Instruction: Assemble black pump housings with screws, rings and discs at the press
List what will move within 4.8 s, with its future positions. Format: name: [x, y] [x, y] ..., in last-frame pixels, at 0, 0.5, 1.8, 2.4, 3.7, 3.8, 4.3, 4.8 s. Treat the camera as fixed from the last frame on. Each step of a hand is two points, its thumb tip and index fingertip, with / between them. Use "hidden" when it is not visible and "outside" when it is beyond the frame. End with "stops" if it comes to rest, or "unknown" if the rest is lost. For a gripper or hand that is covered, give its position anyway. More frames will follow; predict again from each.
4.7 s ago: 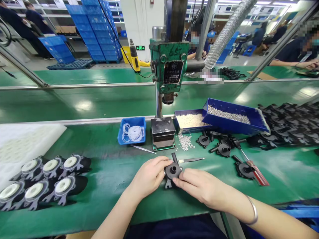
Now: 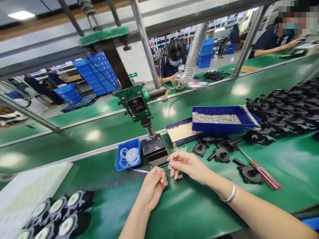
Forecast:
black pump cover with spout: [200, 149] [200, 149] [202, 150] [194, 157] [164, 170] [164, 171] [171, 167] [173, 181]
black pump body with white rotor: [69, 226] [69, 226] [69, 226] [69, 226] [69, 226] [69, 226] [69, 226] [96, 217]
thin white shaft pin: [171, 160] [162, 174] [196, 143] [192, 152] [166, 170] [165, 170] [172, 175] [169, 197]
left hand: [162, 169]/[161, 175] [159, 167]/[162, 174] [166, 177]/[167, 170] [179, 192]/[171, 165] [164, 174]/[161, 162] [164, 174]/[161, 162] [164, 175]/[165, 163] [106, 217]/[86, 197]
right hand: [171, 164]/[169, 163] [166, 175]/[166, 180] [196, 143]/[199, 148] [192, 154]/[195, 159] [169, 172]/[167, 175] [170, 173]/[168, 177] [169, 168]/[168, 161] [169, 176]/[163, 176]

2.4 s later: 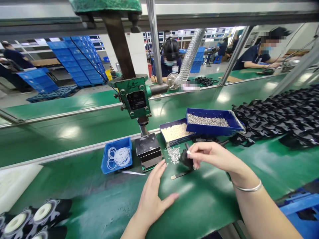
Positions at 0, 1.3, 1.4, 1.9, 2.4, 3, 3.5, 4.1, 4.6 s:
black pump cover with spout: [188, 158] [155, 171] [155, 172] [162, 168] [164, 184] [165, 176] [165, 170] [161, 185] [165, 187]
black pump body with white rotor: [44, 235] [44, 235] [44, 235] [44, 235] [78, 226] [112, 218] [162, 189] [158, 193] [158, 197]
thin white shaft pin: [188, 153] [159, 172] [159, 172] [166, 177] [164, 200] [162, 189] hidden hidden hidden
left hand: [174, 195]/[166, 167] [158, 176]/[154, 163] [157, 177]/[154, 164] [157, 178]/[159, 165] [86, 231]/[59, 210] [116, 228]/[118, 198] [170, 203]/[158, 169] [171, 203]/[152, 169] [171, 203]/[163, 182]
right hand: [189, 155]/[191, 160] [164, 174]/[161, 177] [164, 175]/[162, 179] [164, 170]/[162, 162] [164, 178]/[157, 178] [165, 170]/[159, 170] [164, 167]/[167, 165] [161, 189]/[162, 181] [161, 189]/[169, 183]

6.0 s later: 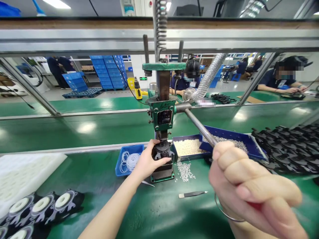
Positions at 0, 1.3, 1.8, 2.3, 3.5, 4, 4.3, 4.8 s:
black pump cover with spout: [162, 146] hidden hidden [176, 208] stops
black pump body with white rotor: [161, 155] hidden hidden [177, 220] stops
press lever with red knob: [203, 131] [188, 87] stops
pinch of small silver screws: hidden [210, 132] [215, 132] [206, 139] [179, 175] [178, 179] [177, 183] [177, 188]
right hand: [284, 203]/[248, 203] [208, 136]/[209, 133] [212, 132]/[213, 130] [208, 140]/[205, 144] [182, 175]/[179, 179] [181, 182]/[179, 185] [180, 185]/[178, 188] [180, 193]/[173, 194]

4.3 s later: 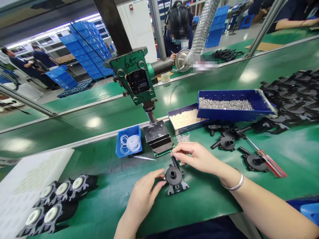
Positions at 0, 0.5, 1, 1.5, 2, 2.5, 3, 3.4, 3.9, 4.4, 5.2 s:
pinch of small silver screws: [172, 154] [171, 159] [174, 149] [176, 145] [174, 146] [173, 150] [181, 169] hidden hidden hidden hidden
small silver screw: hidden hidden hidden hidden hidden hidden hidden hidden hidden [211, 99] [175, 187]
left hand: [163, 183]/[163, 172] [168, 161]/[170, 163] [163, 158]/[167, 156] [168, 164]/[169, 165] [166, 167]/[172, 167] [168, 166]/[172, 167] [177, 196]/[173, 167] [178, 195]/[174, 168] [173, 187]/[172, 168] [175, 192]/[171, 167] [180, 195]/[174, 167]
right hand: [175, 155]/[174, 159] [174, 162]/[168, 165] [179, 143]/[177, 152] [178, 146]/[178, 145] [177, 148]/[174, 149] [178, 150]/[176, 148] [185, 171]/[182, 171] [189, 177]/[182, 177] [213, 100]/[212, 100] [213, 100]/[213, 102] [180, 193]/[177, 193]

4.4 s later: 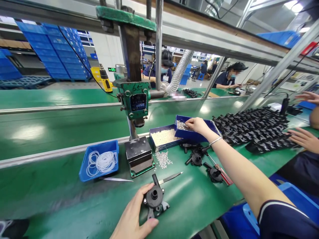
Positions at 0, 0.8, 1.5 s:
small silver screw: [185, 123] [156, 209] [158, 212]
right hand: [187, 124]/[186, 126] [162, 214]/[159, 216] [174, 218]/[158, 214]

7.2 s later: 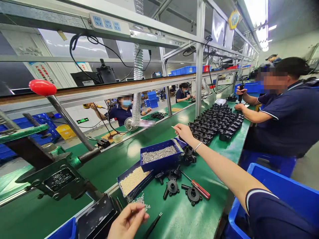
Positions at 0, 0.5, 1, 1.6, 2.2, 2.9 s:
thin white shaft pin: [173, 127] [124, 202] [124, 227] outside outside [185, 182]
right hand: [171, 128]/[171, 129] [121, 204]/[126, 201] [124, 222]/[128, 222] outside outside [188, 183]/[186, 184]

